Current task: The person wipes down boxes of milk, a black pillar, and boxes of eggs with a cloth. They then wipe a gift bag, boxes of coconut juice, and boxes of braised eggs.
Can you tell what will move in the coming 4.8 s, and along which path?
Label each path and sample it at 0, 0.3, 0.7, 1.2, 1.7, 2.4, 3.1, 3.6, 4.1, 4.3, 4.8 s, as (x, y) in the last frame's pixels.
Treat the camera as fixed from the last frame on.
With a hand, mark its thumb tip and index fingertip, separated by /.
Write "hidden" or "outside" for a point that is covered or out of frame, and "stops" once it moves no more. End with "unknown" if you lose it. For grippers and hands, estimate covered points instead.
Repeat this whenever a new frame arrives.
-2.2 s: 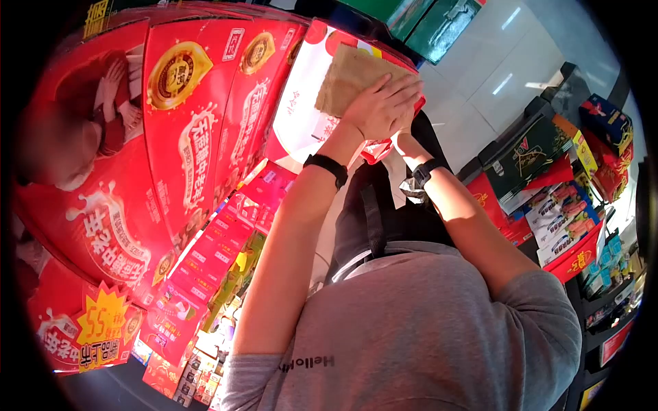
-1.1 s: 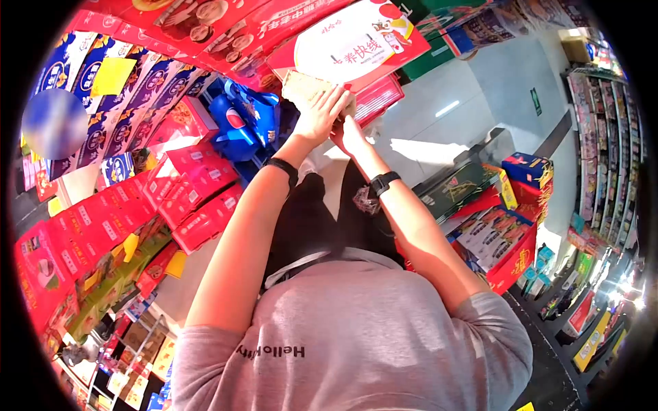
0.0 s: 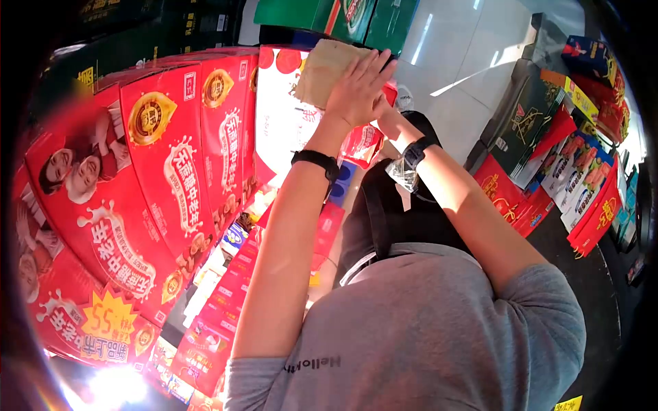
tan cleaning cloth: (334, 74) (328, 76) (314, 141) (313, 174) (306, 177) (295, 122) (283, 159) (290, 159) (306, 106) (323, 130) (312, 157)
left hand: (385, 90)/(394, 60) (379, 84)/(379, 52) (350, 149)/(338, 123) (341, 198)/(313, 179) (330, 191)/(298, 181) (321, 128)/(280, 122) (299, 164)/(275, 168) (305, 166)/(283, 168) (324, 112)/(293, 105) (347, 145)/(319, 136) (320, 157)/(294, 156)
right hand: (360, 91)/(355, 75) (354, 99)/(347, 88) (345, 141)/(340, 137) (325, 163)/(324, 138) (314, 179)/(293, 165) (295, 116)/(273, 91) (288, 159)/(262, 146) (296, 163)/(271, 155) (313, 101)/(286, 83) (341, 131)/(313, 115) (313, 158)/(289, 139)

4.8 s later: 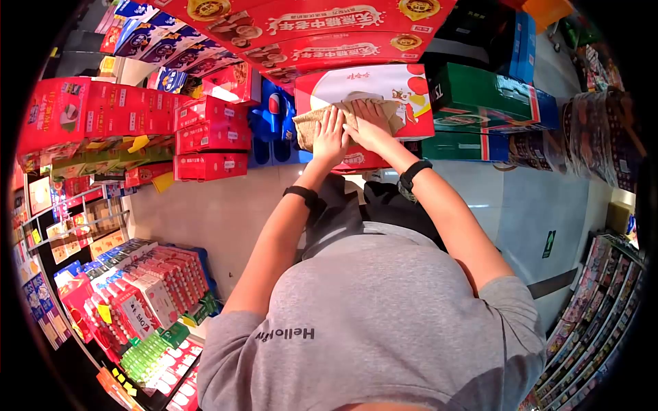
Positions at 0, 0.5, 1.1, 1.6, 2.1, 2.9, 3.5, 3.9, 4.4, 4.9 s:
tan cleaning cloth: (345, 122) (349, 121) (350, 118) (346, 109) (350, 123) (345, 111) (357, 110) (356, 99) (361, 113) (360, 118)
left hand: (348, 129)/(339, 108) (348, 127)/(328, 105) (340, 128)/(326, 110) (336, 115)/(325, 98) (357, 88)/(355, 86) (329, 109)/(319, 106) (345, 83)/(333, 67) (339, 64)/(338, 55) (334, 123)/(343, 114) (342, 141)/(353, 121)
right hand: (346, 124)/(354, 99) (351, 123)/(360, 100) (351, 125)/(361, 100) (347, 116)/(354, 95) (358, 124)/(360, 108) (364, 85)/(370, 74) (360, 79)/(355, 69) (375, 68)/(370, 57) (381, 119)/(372, 109) (382, 142)/(364, 120)

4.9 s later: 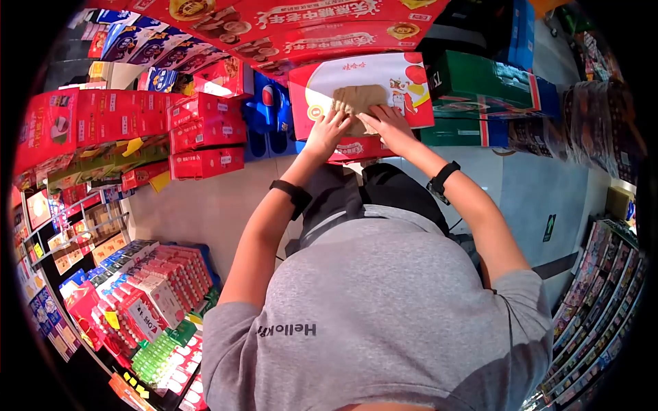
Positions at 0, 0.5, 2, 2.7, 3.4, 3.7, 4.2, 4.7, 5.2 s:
tan cleaning cloth: (358, 109) (356, 78) (357, 98) (461, 83) (385, 91) (367, 90) (342, 94) (390, 100) (338, 105)
left hand: (340, 133)/(351, 113) (339, 75)/(338, 68) (333, 108)/(326, 100) (342, 101)/(336, 87) (369, 106)/(371, 90) (352, 109)/(342, 84) (326, 110)/(316, 89) (384, 104)/(384, 81) (326, 117)/(319, 95)
right hand: (381, 132)/(362, 112) (367, 78)/(361, 71) (372, 73)/(367, 74) (492, 85)/(486, 77) (373, 95)/(378, 72) (351, 100)/(353, 76) (327, 111)/(322, 88) (385, 104)/(393, 80) (329, 116)/(327, 92)

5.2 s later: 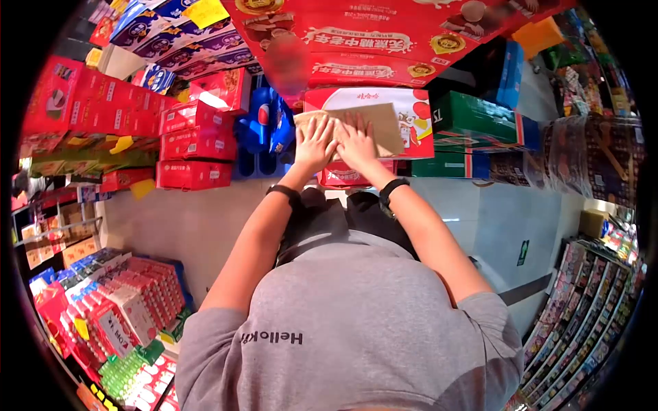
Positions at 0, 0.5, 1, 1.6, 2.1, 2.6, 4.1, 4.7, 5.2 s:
tan cleaning cloth: (350, 130) (344, 142) (345, 112) outside outside hidden outside (417, 7) outside
left hand: (337, 141)/(333, 119) (328, 143)/(331, 127) (319, 111)/(324, 90) outside unknown
right hand: (340, 141)/(341, 117) (375, 140)/(380, 130) (380, 114)/(379, 104) outside unknown

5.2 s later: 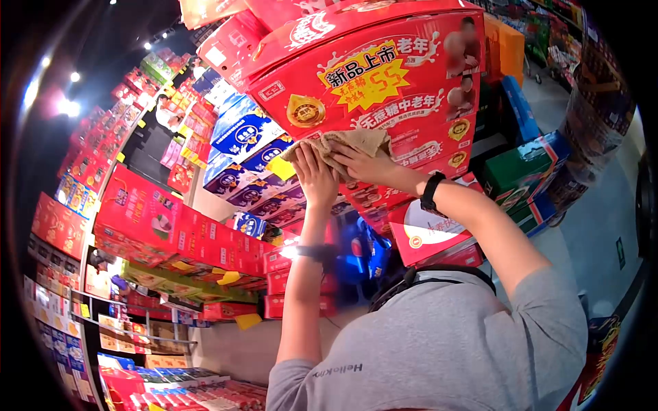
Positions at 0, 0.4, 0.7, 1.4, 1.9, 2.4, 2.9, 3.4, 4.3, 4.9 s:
tan cleaning cloth: (337, 150) (410, 135) (458, 117) (378, 165) (349, 179) (387, 186) (429, 177) (369, 202) (326, 335) (293, 328)
left hand: (338, 162)/(313, 141) (408, 150)/(400, 125) (451, 131)/(453, 107) (357, 177)/(350, 156) (340, 193)/(314, 204) (383, 193)/(376, 193) (400, 183)/(409, 181) (345, 211)/(349, 207) (305, 350)/(314, 344) (268, 330)/(279, 328)
right hand: (354, 165)/(330, 155) (431, 148)/(410, 137) (471, 130)/(462, 117) (389, 170)/(375, 165) (366, 180)/(342, 176) (396, 185)/(379, 185) (452, 169)/(431, 167) (397, 190)/(382, 190) (341, 317)/(330, 319) (312, 322)/(306, 320)

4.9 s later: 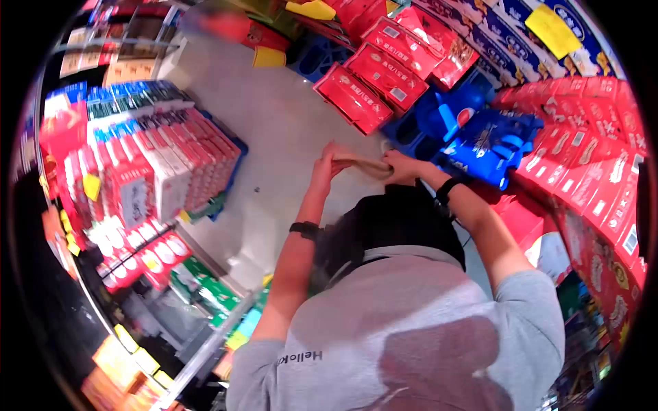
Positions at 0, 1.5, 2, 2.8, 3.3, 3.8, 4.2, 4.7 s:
tan cleaning cloth: (362, 164) (349, 96) (367, 111) (388, 76) (403, 88) (374, 72) (398, 62) (400, 38)
left hand: (329, 146)/(345, 151) (339, 101)/(343, 87) (357, 116)/(370, 108) (374, 87)/(384, 74) (386, 93)/(396, 86) (361, 80)/(368, 71) (383, 71)/(394, 65) (390, 45)/(388, 41)
right hand: (388, 175)/(381, 162) (347, 104)/(356, 93) (363, 120)/(376, 110) (387, 84)/(396, 79) (397, 99)/(408, 96) (367, 80)/(372, 76) (395, 71)/(403, 69) (391, 48)/(394, 45)

